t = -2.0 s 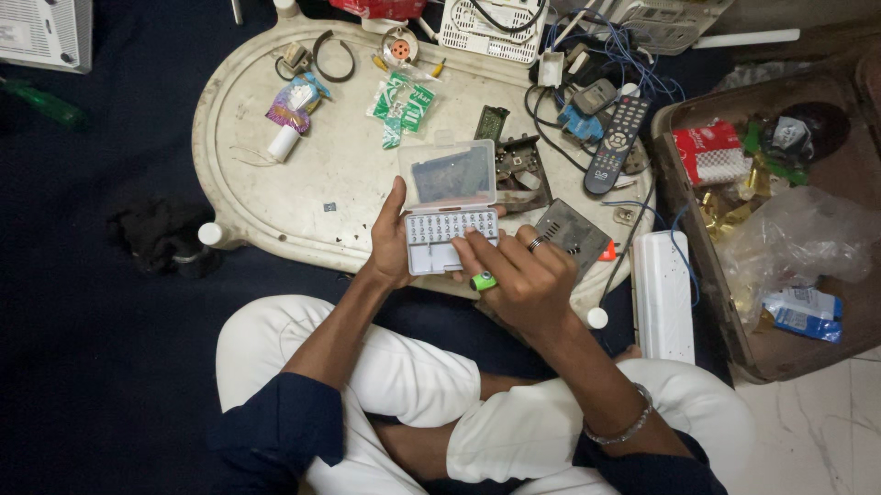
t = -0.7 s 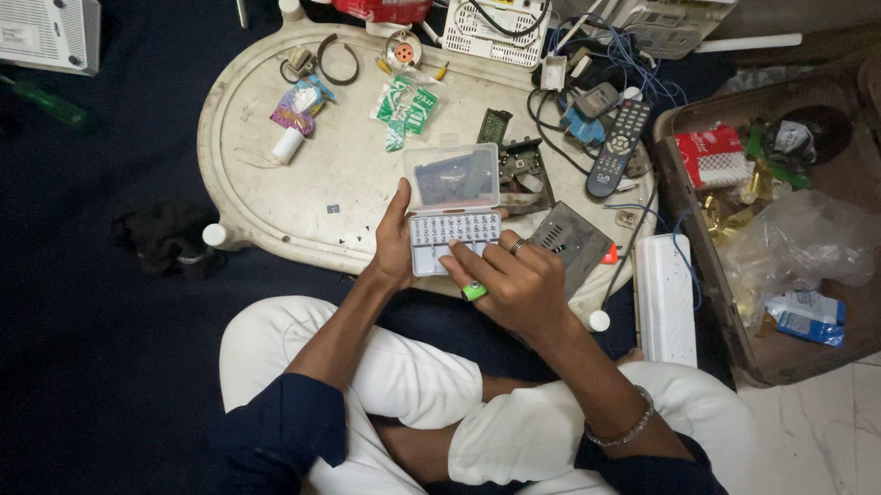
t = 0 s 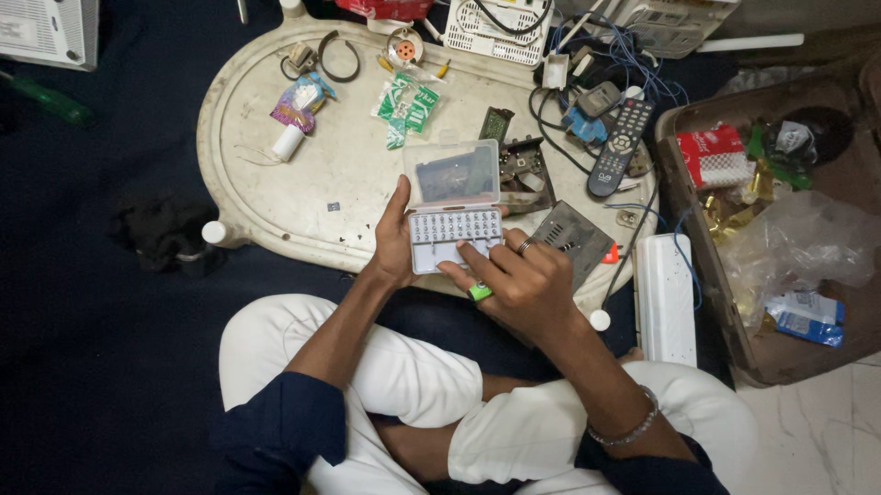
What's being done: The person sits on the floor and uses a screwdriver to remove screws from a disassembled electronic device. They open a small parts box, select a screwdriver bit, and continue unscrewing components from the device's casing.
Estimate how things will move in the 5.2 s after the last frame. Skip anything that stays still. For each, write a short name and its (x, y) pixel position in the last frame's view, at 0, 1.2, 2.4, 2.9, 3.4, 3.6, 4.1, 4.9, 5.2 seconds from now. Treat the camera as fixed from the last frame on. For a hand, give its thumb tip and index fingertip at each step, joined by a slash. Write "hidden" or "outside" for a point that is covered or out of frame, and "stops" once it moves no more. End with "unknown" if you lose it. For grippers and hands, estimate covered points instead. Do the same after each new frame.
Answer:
clear plastic screwdriver bit case: (454, 213) (454, 212) (451, 209) (459, 213) (457, 211) (446, 209) (437, 189) (379, 185) (383, 190)
green and grey precision screwdriver: (480, 292) (490, 282) (519, 254) (506, 251) (527, 237) (545, 223) (544, 212) stops
left hand: (401, 174)/(485, 191) (399, 177)/(478, 196) (395, 176)/(477, 200) (407, 180)/(477, 196) (405, 176)/(479, 190) (383, 169)/(458, 166) (381, 165)/(442, 151) (371, 186)/(341, 186) (393, 205)/(349, 190)
right hand: (450, 266)/(464, 248) (461, 249)/(476, 237) (484, 232)/(495, 217) (489, 231)/(498, 225) (505, 212)/(512, 208) (513, 204)/(510, 205) stops

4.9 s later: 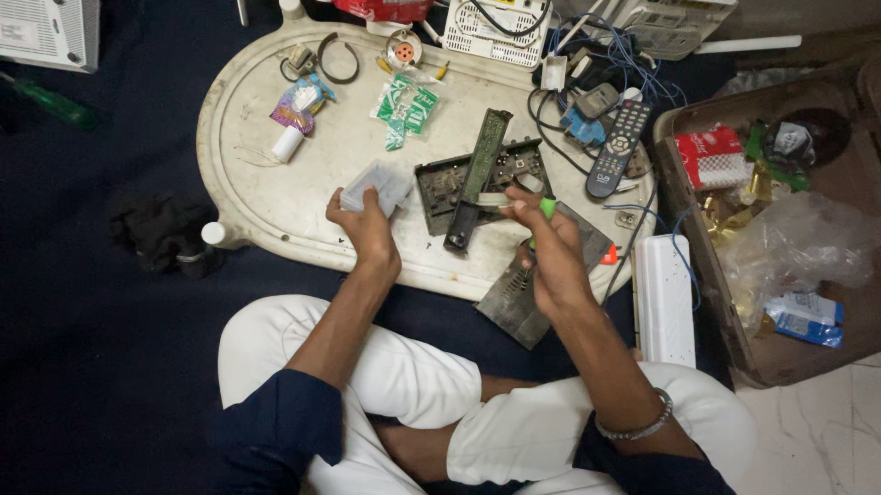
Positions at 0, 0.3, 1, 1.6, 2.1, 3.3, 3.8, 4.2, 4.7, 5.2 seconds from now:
green and grey precision screwdriver: (545, 212) (543, 213) (531, 219) (524, 214) (519, 210) (518, 210) (515, 213) (510, 219) (498, 229) (514, 242)
small metal screwdriver bit: (502, 206) (500, 207) (484, 219) (462, 221) (453, 203) (450, 200) (448, 203) (449, 201) (443, 199) (483, 232)
left hand: (371, 190)/(342, 189) (393, 208)/(349, 194) (477, 228)/(477, 204) (461, 209)/(470, 197) (436, 195)/(440, 191) (438, 199)/(439, 199) (435, 199)/(437, 200) (434, 196)/(438, 198) (434, 195)/(441, 195) (440, 205)/(439, 190)
right hand: (521, 207)/(509, 196) (517, 207)/(506, 201) (501, 219)/(494, 217) (563, 187)/(509, 196) (524, 197)/(509, 198) (518, 202)/(507, 199) (514, 205)/(505, 201) (495, 219)/(495, 205) (483, 231)/(486, 216) (513, 247)/(516, 238)

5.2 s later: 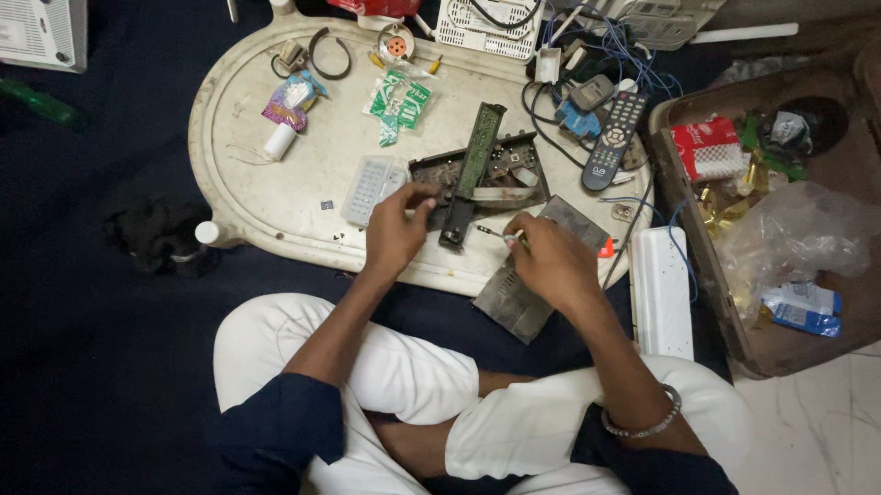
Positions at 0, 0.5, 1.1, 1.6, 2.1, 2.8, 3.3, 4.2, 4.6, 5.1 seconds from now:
green and grey precision screwdriver: (512, 238) (496, 251) (501, 252) (503, 241) (511, 243) (507, 247) (507, 247) (493, 234) (496, 236) (493, 230)
small metal screwdriver bit: (480, 228) (466, 242) (461, 244) (458, 220) (476, 219) (479, 226) (483, 231) hidden hidden hidden
long black panel with green circuit board: (471, 175) (471, 171) (488, 180) (445, 150) (433, 142) (437, 147) (444, 147) (445, 150) (441, 147) (428, 144)
left hand: (437, 201)/(436, 186) (468, 231)/(443, 198) (458, 224)/(455, 211) (427, 187)/(453, 180) (447, 203)/(452, 174) (454, 210)/(450, 174) (456, 217)/(446, 178) (458, 220)/(448, 180) (455, 217)/(445, 174) (451, 213)/(438, 175)
right hand: (511, 243)/(514, 234) (497, 257)/(498, 248) (490, 257)/(490, 246) (492, 243)/(493, 228) (500, 243)/(505, 230) (495, 248)/(503, 238) (499, 247)/(501, 239) (497, 253)/(489, 235) (489, 233)/(509, 248) (494, 237)/(503, 234)

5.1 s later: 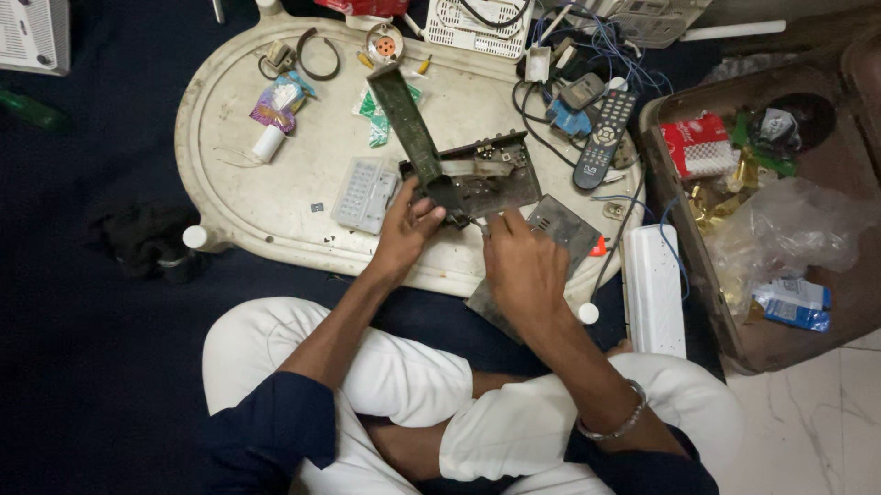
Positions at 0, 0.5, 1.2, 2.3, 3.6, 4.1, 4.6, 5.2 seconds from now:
long black panel with green circuit board: (417, 144) (421, 152) (420, 153) (409, 162) stops
right hand: (486, 237)/(495, 234) (493, 240)/(491, 231) (497, 246)/(496, 226) (493, 236)/(514, 239) (503, 253)/(509, 223) (510, 248)/(507, 222) (500, 250)/(502, 221) (498, 231)/(517, 233)

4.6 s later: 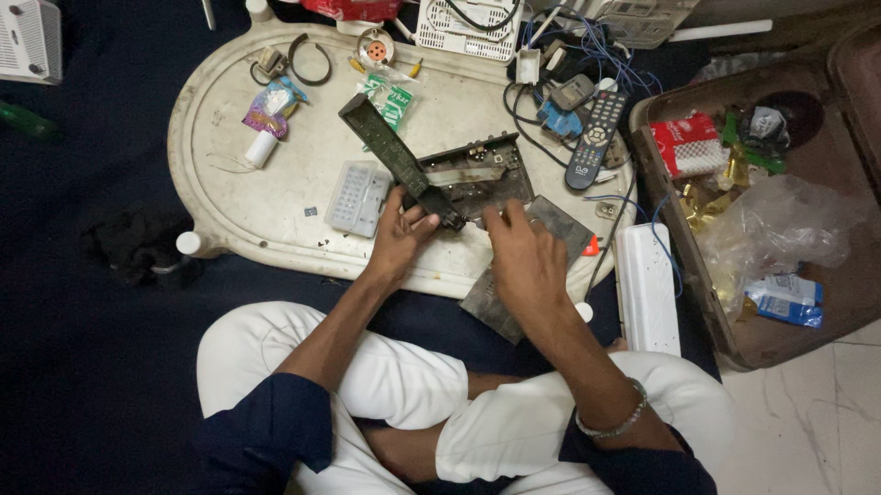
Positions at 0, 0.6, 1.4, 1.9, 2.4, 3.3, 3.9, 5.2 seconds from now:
green and grey precision screwdriver: (480, 224) (488, 226) (491, 227) (504, 216) (493, 231) (491, 233) (484, 231) (483, 233)
long black panel with green circuit board: (398, 161) (399, 159) (402, 160) (403, 151) (405, 151) (412, 153) (415, 151) (420, 152)
right hand: (492, 249)/(494, 220) (490, 230)/(509, 232) (495, 236)/(503, 220) (491, 219)/(501, 211) (480, 231)/(491, 226) (477, 233)/(490, 229) (477, 236)/(497, 233) (495, 245)/(497, 227)

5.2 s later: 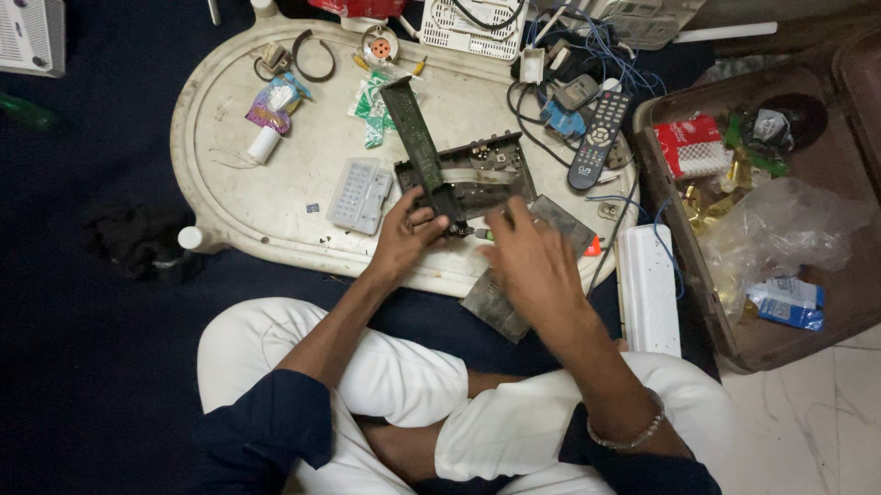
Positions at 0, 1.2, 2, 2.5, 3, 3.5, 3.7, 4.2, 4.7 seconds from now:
green and grey precision screwdriver: (485, 234) (481, 232) (481, 237) (483, 236) (482, 235) (481, 237) (484, 237) (495, 234) (501, 228)
right hand: (496, 245)/(498, 228) (494, 239)/(493, 230) (486, 239)/(508, 238) (485, 239)/(505, 236) (484, 236)/(498, 234) (486, 243)/(503, 237) (491, 249)/(494, 229) (525, 245)/(503, 214) (474, 236)/(489, 225)

